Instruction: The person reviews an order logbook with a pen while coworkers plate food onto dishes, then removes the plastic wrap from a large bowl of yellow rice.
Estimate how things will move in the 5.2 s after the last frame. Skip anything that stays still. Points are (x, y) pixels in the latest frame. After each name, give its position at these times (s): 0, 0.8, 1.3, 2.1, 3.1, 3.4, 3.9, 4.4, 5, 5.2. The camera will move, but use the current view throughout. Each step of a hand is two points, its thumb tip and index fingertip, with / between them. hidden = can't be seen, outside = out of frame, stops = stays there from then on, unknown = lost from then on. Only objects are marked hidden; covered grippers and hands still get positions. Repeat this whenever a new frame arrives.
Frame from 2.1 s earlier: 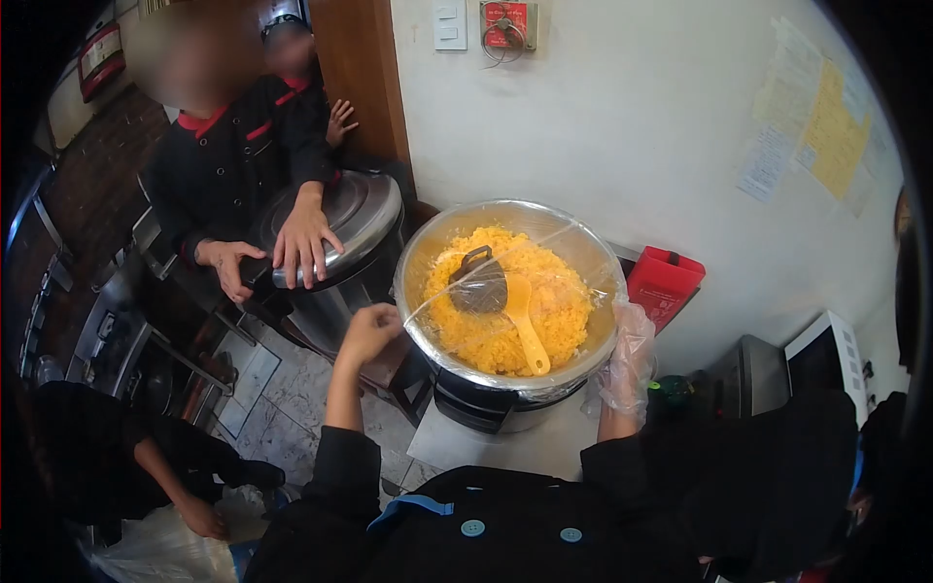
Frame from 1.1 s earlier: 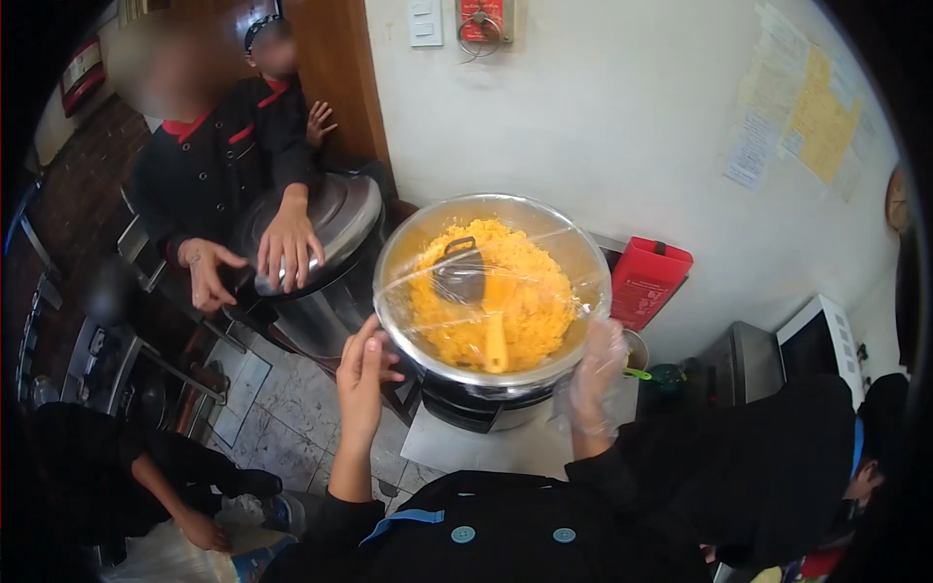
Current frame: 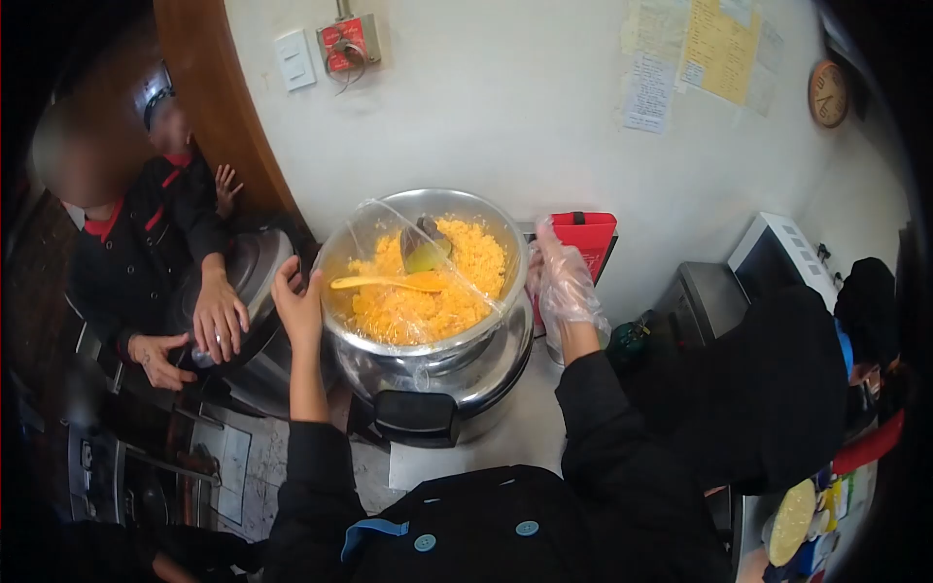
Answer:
left hand: (316, 273)/(297, 254) (328, 292)/(305, 273) (532, 507)/(547, 501) (471, 571)/(494, 572) (480, 564)/(497, 565) (482, 567)/(501, 566) (479, 559)/(509, 568) (492, 566)/(519, 559) stops
right hand: (540, 230)/(536, 252) (527, 322)/(531, 334) (605, 490)/(604, 497) (513, 581)/outside outside outside outside outside outside outside

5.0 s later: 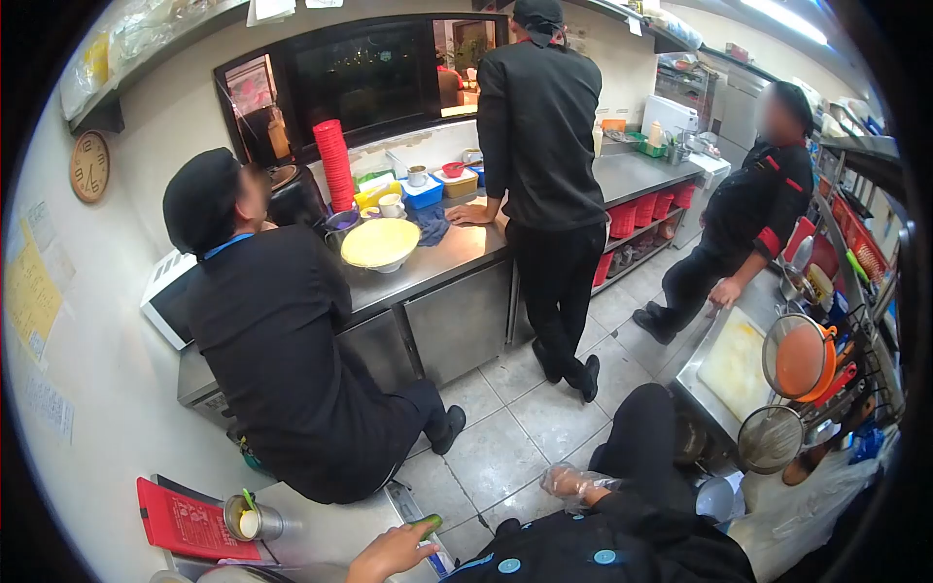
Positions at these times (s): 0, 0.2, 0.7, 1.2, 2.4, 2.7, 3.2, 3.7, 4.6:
left hand: (442, 545)/(431, 522) (445, 546)/(434, 524) (446, 546)/(435, 524) (446, 549)/(438, 524) (451, 549)/(440, 525) (451, 549)/(441, 525) (453, 552)/(442, 529) (453, 553)/(443, 530) (451, 552)/(451, 524)

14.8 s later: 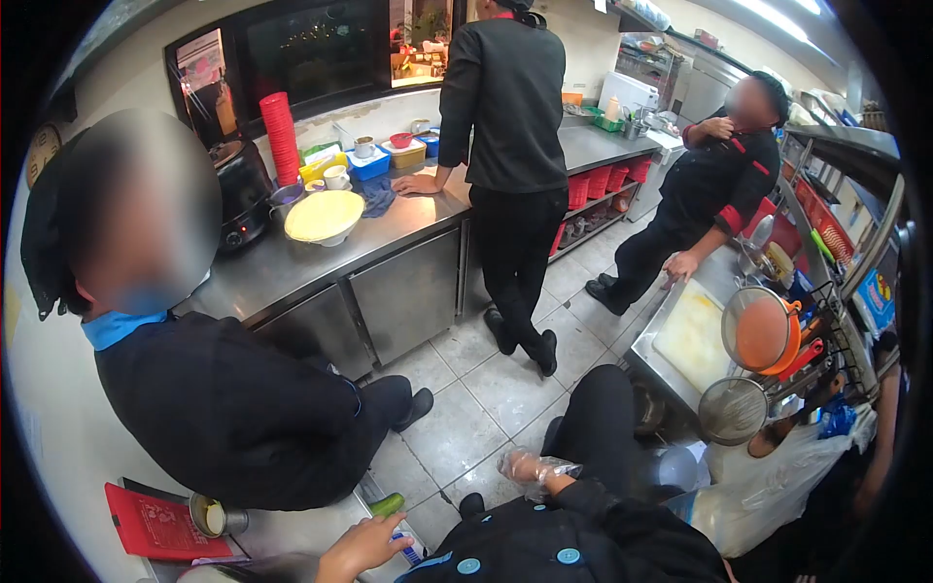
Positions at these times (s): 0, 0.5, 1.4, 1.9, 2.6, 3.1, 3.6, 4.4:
left hand: (413, 538)/(402, 512) (412, 539)/(402, 512) (414, 539)/(404, 511) (415, 540)/(404, 513) (335, 396)/(333, 393) (368, 487)/(369, 470) (417, 541)/(411, 513) (418, 541)/(410, 515)

